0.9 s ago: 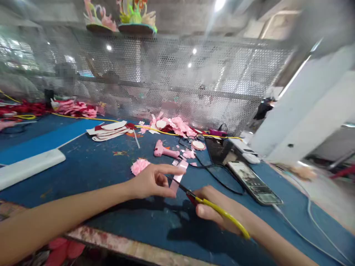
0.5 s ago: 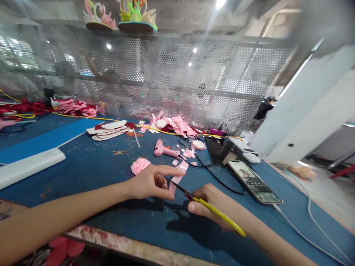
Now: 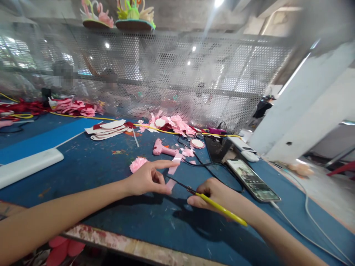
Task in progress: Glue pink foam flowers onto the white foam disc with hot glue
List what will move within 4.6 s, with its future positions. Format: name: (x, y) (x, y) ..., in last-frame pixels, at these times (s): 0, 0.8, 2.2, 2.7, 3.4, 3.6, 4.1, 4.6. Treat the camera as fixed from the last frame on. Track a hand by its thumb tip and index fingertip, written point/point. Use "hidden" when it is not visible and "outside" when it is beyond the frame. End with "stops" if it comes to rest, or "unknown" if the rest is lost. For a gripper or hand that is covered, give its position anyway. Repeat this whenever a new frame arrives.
scissors with yellow and red handles: (203, 197) (207, 174) stops
long pink ribbon strip: (175, 163) (130, 130) (133, 143) stops
small pink ribbon piece: (170, 186) hidden (157, 169) stops
left hand: (172, 194)/(179, 165) (138, 137)/(132, 123) (162, 163)/(158, 163) (162, 168)/(160, 169) (160, 169)/(159, 169) stops
right hand: (185, 201)/(209, 209) (206, 168)/(209, 169) (174, 161)/(173, 162) (198, 145)/(197, 147) (194, 162)/(196, 164) (193, 168)/(192, 160) (194, 153)/(189, 152) (172, 153)/(168, 151)

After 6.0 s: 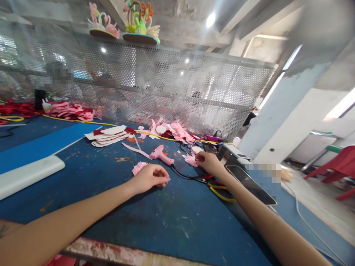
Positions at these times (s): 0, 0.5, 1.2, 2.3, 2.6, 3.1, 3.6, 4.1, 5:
small pink ribbon piece: (167, 180) (167, 180) (167, 178) (164, 170) (164, 170) (163, 168) (164, 166) (171, 175) (176, 181)
pink hot glue gun: (161, 155) (161, 155) (164, 151) (188, 185) (188, 185) (188, 185) (186, 183) (180, 186) (180, 186)
left hand: (170, 180)/(168, 180) (171, 180)/(168, 180) (168, 179)/(168, 176) (164, 169)/(159, 159) (164, 169)/(159, 159) (165, 167)/(158, 158) (163, 165)/(157, 157) (171, 173)/(163, 163) (175, 179)/(169, 168)
right hand: (198, 162)/(197, 161) (204, 155)/(203, 156) (171, 157)/(170, 153) (190, 184)/(193, 190) (190, 185)/(192, 190) (190, 185)/(193, 191) (192, 184)/(192, 189) (186, 185)/(181, 186) (183, 183)/(178, 185)

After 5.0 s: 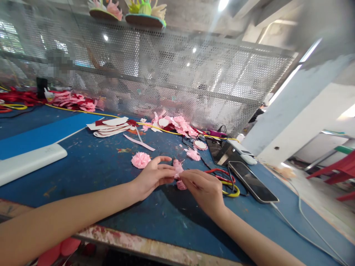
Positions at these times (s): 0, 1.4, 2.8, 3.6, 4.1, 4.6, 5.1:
small pink ribbon piece: (177, 174) (181, 171) (181, 169) (184, 170) (182, 169) (182, 170) (185, 171)
left hand: (177, 172)/(171, 160) (181, 170)/(170, 157) (183, 168)/(168, 157) (184, 170)/(169, 158) (184, 168)/(170, 161) (184, 169)/(172, 163) (186, 171)/(173, 159)
right hand: (185, 176)/(179, 178) (182, 170)/(188, 171) (183, 167)/(190, 169) (186, 169)/(196, 173) (183, 171)/(190, 168) (183, 171)/(193, 169) (186, 169)/(194, 171)

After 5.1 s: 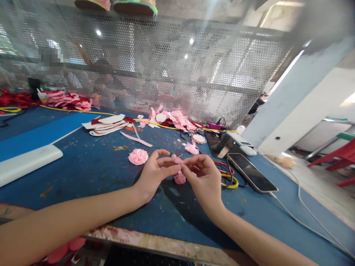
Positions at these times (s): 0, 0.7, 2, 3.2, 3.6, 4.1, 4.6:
left hand: (181, 165)/(168, 154) (179, 161)/(166, 155) (180, 166)/(168, 156) (178, 162)/(167, 152) (179, 163)/(168, 152) (179, 164)/(169, 154) (138, 163)/(149, 148)
right hand: (181, 163)/(189, 164) (178, 164)/(186, 164) (179, 164)/(186, 163) (179, 165)/(181, 169) stops

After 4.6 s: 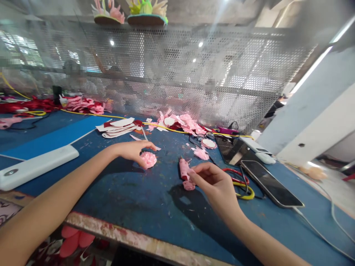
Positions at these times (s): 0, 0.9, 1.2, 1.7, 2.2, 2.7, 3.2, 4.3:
white disc with pink flowers: (148, 160) (161, 149) (160, 149) (169, 155) (167, 156) (159, 154) (157, 150) (173, 161)
left hand: (147, 167)/(158, 152) (160, 138)/(171, 148) (167, 151)/(167, 153) (166, 162)/(171, 153) (164, 155)/(164, 144) (156, 143)/(165, 149) (158, 142)/(169, 149) (177, 160)/(175, 153)
right hand: (189, 173)/(193, 175) (187, 175)/(192, 174) (186, 175)/(191, 176) (186, 175)/(191, 176) (185, 176)/(191, 177) (184, 176)/(188, 177) (183, 177)/(186, 177) (189, 172)/(192, 174)

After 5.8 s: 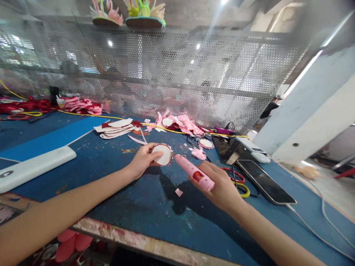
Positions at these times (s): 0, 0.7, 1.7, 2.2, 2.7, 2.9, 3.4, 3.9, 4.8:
small pink ribbon piece: (179, 192) (179, 192) (179, 195) (189, 170) stops
white disc with pink flowers: (162, 154) (160, 151) (163, 154) (169, 163) (173, 170) (174, 173) (176, 174) stops
left hand: (166, 152)/(165, 147) (164, 149)/(162, 144) (165, 152)/(163, 147) (173, 160)/(166, 153) (175, 169)/(171, 160) (177, 172)/(173, 162) (178, 174)/(174, 164) stops
right hand: (193, 174)/(199, 181) (191, 178)/(197, 182) (179, 192)/(178, 196) (192, 169)/(186, 161) (191, 168)/(191, 169) (189, 169)/(191, 172) (188, 168)/(191, 172) (188, 170)/(191, 173) (191, 169)/(193, 172)

